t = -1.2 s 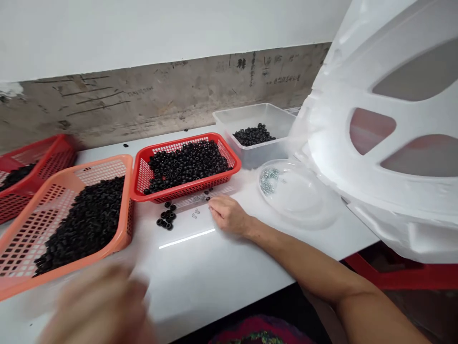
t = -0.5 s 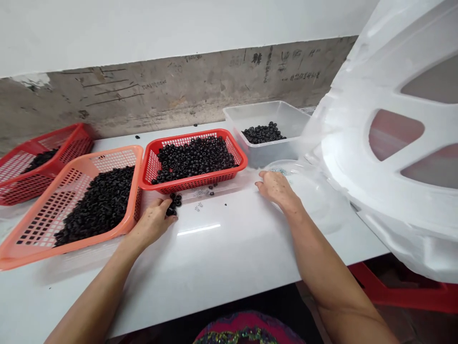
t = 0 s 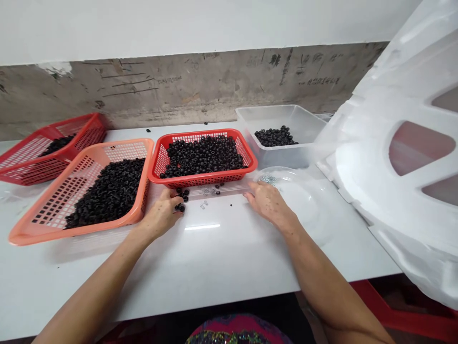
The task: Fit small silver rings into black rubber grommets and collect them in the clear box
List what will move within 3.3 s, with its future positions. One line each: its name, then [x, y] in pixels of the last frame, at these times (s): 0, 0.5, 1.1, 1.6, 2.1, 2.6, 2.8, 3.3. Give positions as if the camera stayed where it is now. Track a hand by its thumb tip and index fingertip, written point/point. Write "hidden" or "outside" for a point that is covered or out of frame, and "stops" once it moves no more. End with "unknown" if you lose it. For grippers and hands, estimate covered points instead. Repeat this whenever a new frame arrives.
black rubber grommet: [178, 207] [191, 201] [189, 201] [190, 203] [189, 201] [196, 206] hidden hidden
left hand: [181, 212]/[185, 204] [192, 203]/[194, 202] [187, 200]/[190, 195] [191, 201]/[193, 198] [188, 200]/[191, 197] [196, 207]/[199, 202] [200, 214]/[205, 210] [199, 212]/[203, 214]
right hand: [248, 193]/[249, 193] [224, 206]/[221, 208] [204, 208]/[201, 205] [212, 200]/[205, 198] [216, 199]/[212, 197] [209, 204]/[207, 209] [205, 210]/[203, 215] [208, 211]/[202, 215]

